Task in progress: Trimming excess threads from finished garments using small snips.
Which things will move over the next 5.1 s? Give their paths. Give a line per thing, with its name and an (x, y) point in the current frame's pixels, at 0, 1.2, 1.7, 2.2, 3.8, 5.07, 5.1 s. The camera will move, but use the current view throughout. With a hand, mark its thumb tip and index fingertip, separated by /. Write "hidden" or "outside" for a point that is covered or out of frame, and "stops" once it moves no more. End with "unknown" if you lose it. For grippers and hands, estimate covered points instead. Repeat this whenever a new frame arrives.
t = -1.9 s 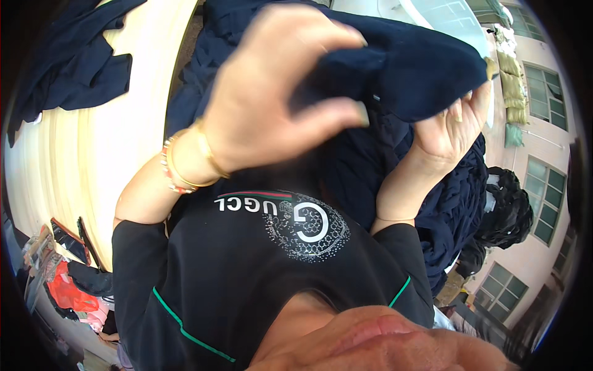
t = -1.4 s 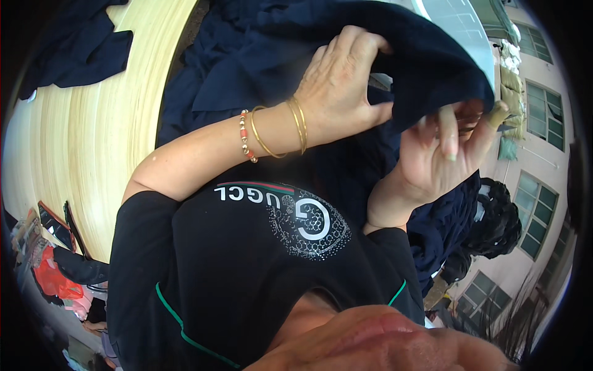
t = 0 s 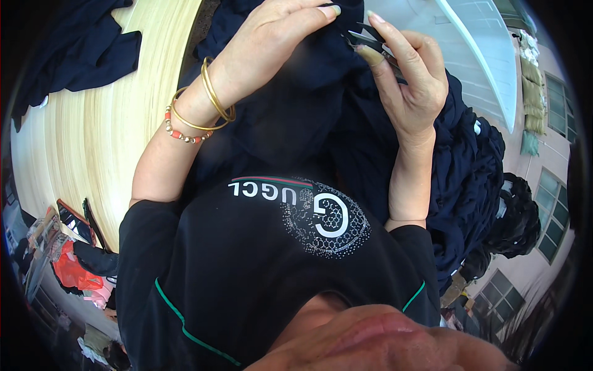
small metal thread snips: (375, 44) (365, 41) (373, 64) (455, 54) hidden (422, 58) (423, 62)
navy buttoned garment: (292, 88) (294, 95) (322, 74) (337, 82) (158, 47) hidden hidden
left hand: (322, 19)/(326, 26) (301, 35)/(321, 28) (350, 56)/(348, 59) (341, 51)/(347, 40) unknown
right hand: (360, 48)/(370, 16) (355, 53)/(360, 21) (345, 65)/(350, 37) (435, 41)/(430, 39) (450, 40)/(449, 25) (433, 37)/(424, 29) (436, 38)/(426, 30)

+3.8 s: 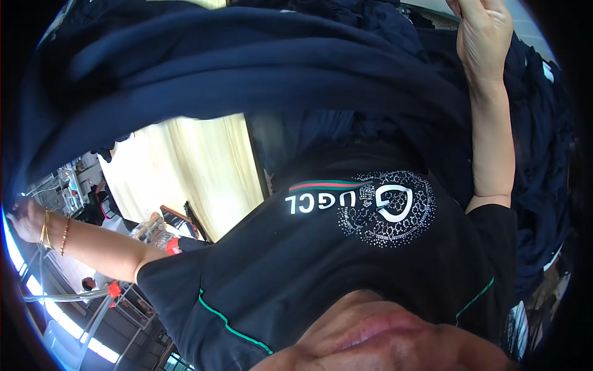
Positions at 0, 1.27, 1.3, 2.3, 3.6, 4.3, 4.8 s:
small metal thread snips: hidden outside (452, 0) (449, 3) (446, 11) (376, 48) outside
navy buttoned garment: hidden (329, 18) (329, 18) (347, 33) (306, 96) (300, 91) (336, 66)
right hand: outside outside outside outside outside (348, 83)/(345, 50) outside

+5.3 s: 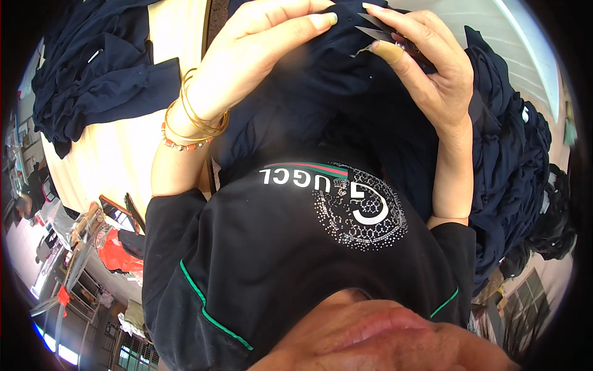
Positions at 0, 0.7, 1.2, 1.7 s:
small metal thread snips: (389, 35) (371, 42) hidden hidden
navy buttoned garment: (320, 79) (309, 84) (322, 44) (67, 27)
left hand: (317, 21)/(337, 21) (302, 32)/(320, 22) unknown
right hand: (370, 44)/(373, 6) (367, 46)/(364, 19) (460, 8)/outside (475, 15)/outside

